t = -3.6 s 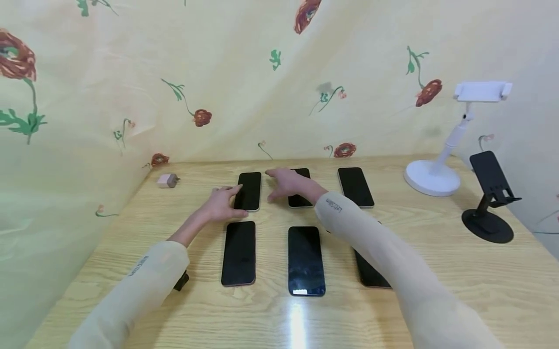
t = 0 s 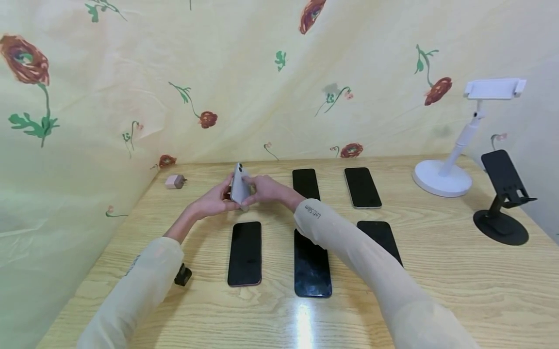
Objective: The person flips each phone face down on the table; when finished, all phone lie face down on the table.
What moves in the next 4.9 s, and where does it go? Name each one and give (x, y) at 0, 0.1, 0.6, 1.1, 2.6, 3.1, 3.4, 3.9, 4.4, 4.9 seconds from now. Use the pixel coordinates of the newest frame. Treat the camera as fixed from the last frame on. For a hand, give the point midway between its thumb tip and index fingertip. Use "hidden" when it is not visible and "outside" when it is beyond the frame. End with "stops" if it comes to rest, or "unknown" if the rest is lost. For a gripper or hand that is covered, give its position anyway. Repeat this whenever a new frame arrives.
left hand: (247, 187) (246, 189) (247, 199) (246, 198) (247, 195) (302, 191) (311, 193) (313, 196) (313, 195) (315, 190)
right hand: (251, 190) (251, 192) (251, 197) (253, 198) (287, 178) (327, 184) (325, 188) (325, 189) (325, 187) (320, 177)

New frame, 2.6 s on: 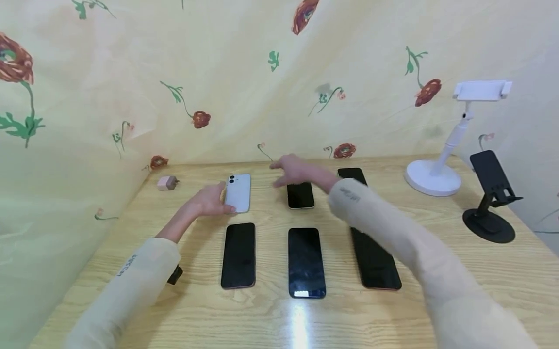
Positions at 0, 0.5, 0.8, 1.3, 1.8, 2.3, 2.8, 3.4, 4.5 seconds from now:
left hand: (241, 196) (296, 190) (305, 193) (307, 196) (307, 195) (308, 190) (308, 184) (303, 185) (298, 193)
right hand: (281, 178) (320, 184) (318, 187) (319, 189) (318, 187) (314, 177) (309, 174) (302, 176) (302, 189)

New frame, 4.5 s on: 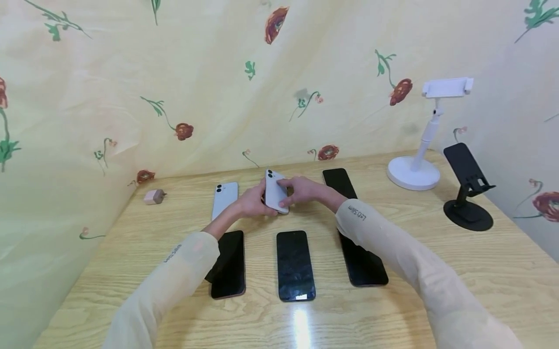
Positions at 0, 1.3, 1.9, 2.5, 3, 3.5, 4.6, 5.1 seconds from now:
left hand: (284, 196) (286, 200) (287, 202) (291, 200) (335, 193) (348, 193) (348, 195) (343, 184)

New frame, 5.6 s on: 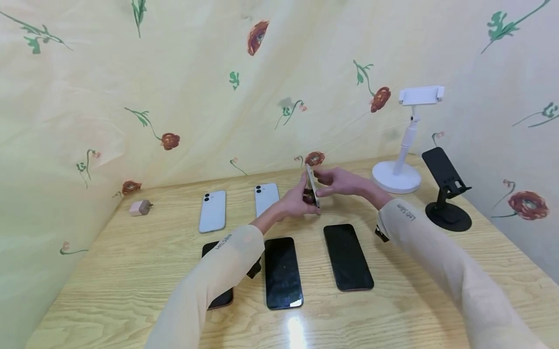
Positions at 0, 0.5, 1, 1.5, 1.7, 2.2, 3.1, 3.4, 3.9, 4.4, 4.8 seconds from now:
left hand: (323, 189) (322, 196) (321, 200) (322, 205) (322, 204) (316, 205) (216, 273) (221, 277) (224, 274) stops
right hand: (322, 181) (321, 192) (323, 196) (324, 197) (324, 198) (324, 197) (258, 245) (244, 256) (236, 263) unknown

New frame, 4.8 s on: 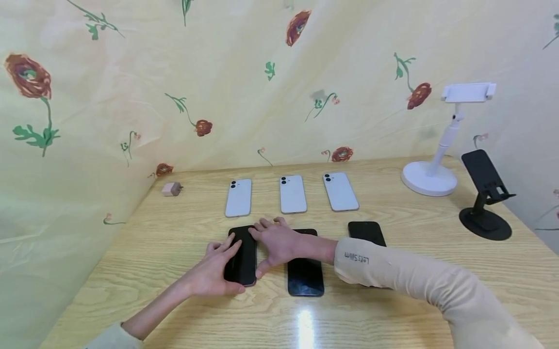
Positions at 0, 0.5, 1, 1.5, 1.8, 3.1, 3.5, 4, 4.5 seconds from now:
pink smartphone: (241, 256) (239, 252) (236, 249) (230, 252) stops
left hand: (253, 263) (249, 260) (245, 252) (239, 249) (236, 250) (228, 260) (228, 262) (231, 263) (288, 260)
right hand: (260, 251) (255, 246) (245, 240) (234, 247) (235, 246) (242, 258) (243, 260) (248, 253) (313, 237)

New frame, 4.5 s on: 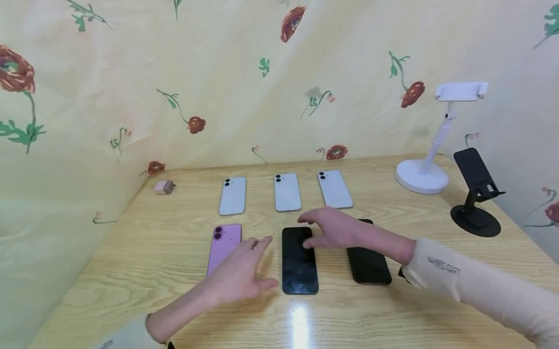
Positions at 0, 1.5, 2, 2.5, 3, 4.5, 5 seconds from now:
blue smartphone: (300, 260) (300, 256) (296, 250) (291, 252) (286, 254) (292, 256) (292, 255)
left hand: (283, 259) (306, 267) (307, 255) (301, 255) (293, 254) (292, 263) (293, 265)
right hand: (308, 235) (319, 250) (306, 237) (299, 238) (292, 244) (298, 254) (298, 254)

